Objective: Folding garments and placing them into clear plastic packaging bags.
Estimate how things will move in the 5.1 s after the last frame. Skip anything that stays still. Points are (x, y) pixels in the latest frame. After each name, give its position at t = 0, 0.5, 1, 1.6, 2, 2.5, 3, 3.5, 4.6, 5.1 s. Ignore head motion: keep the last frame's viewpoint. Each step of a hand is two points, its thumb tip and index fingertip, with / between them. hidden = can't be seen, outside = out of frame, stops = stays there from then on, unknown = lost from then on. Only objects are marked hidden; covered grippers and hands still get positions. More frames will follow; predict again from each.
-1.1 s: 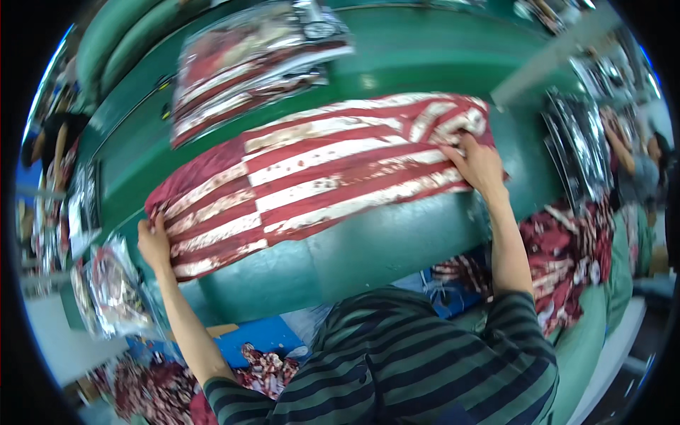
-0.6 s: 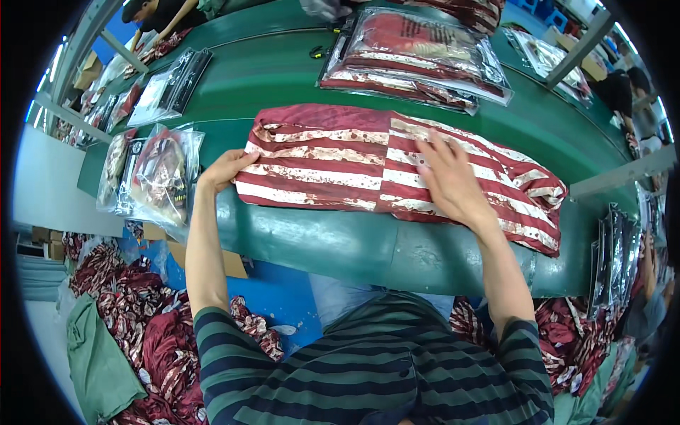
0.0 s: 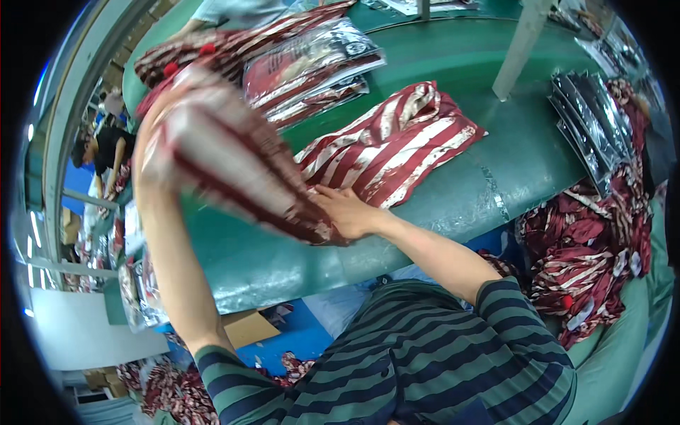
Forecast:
red and white striped garment: (313, 186) (408, 150) (404, 141) (348, 118) (158, 232) (279, 232) (273, 245) (296, 228) stops
cream and red mask in clear plastic bag: (149, 292) (149, 292) (149, 292) (149, 292) (149, 292) (149, 292) (149, 292) (149, 292) (162, 284) (118, 277)
left hand: (165, 126)/(187, 91) (446, 114)/(443, 123) (405, 95)/(394, 96) (316, 65)/(319, 51) (175, 262)/(154, 241) (313, 305)/(309, 282) (240, 204)/(223, 192) (244, 228)/(230, 219) (176, 262)/(177, 263) (75, 284)/(79, 275)
right hand: (320, 221)/(308, 203) (326, 221)/(315, 196) (459, 144)/(446, 152) (407, 92)/(400, 81) (278, 110)/(234, 111) (366, 185)/(341, 186) (232, 155)/(245, 134) (261, 158)/(270, 148) (275, 147)/(288, 142) (270, 135)/(283, 123)

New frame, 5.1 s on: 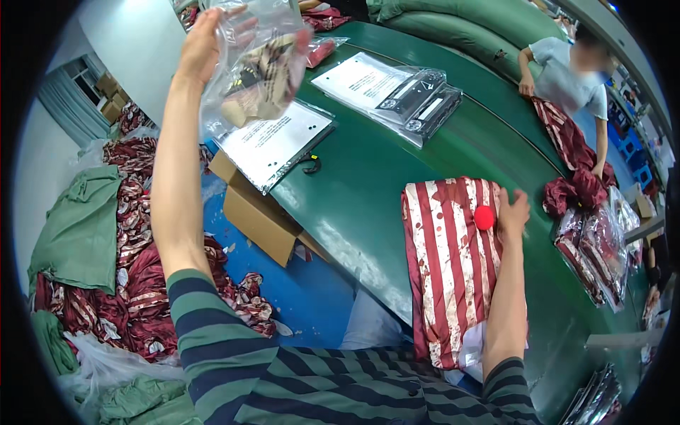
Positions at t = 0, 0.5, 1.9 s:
cream and red mask in clear plastic bag: (258, 69) (468, 203) (460, 274)
left hand: (214, 9)/(232, 9) outside/(413, 7) (428, 205)/(420, 189)
right hand: (504, 190)/(514, 193) (526, 221)/(518, 197) (455, 200)/(483, 194)

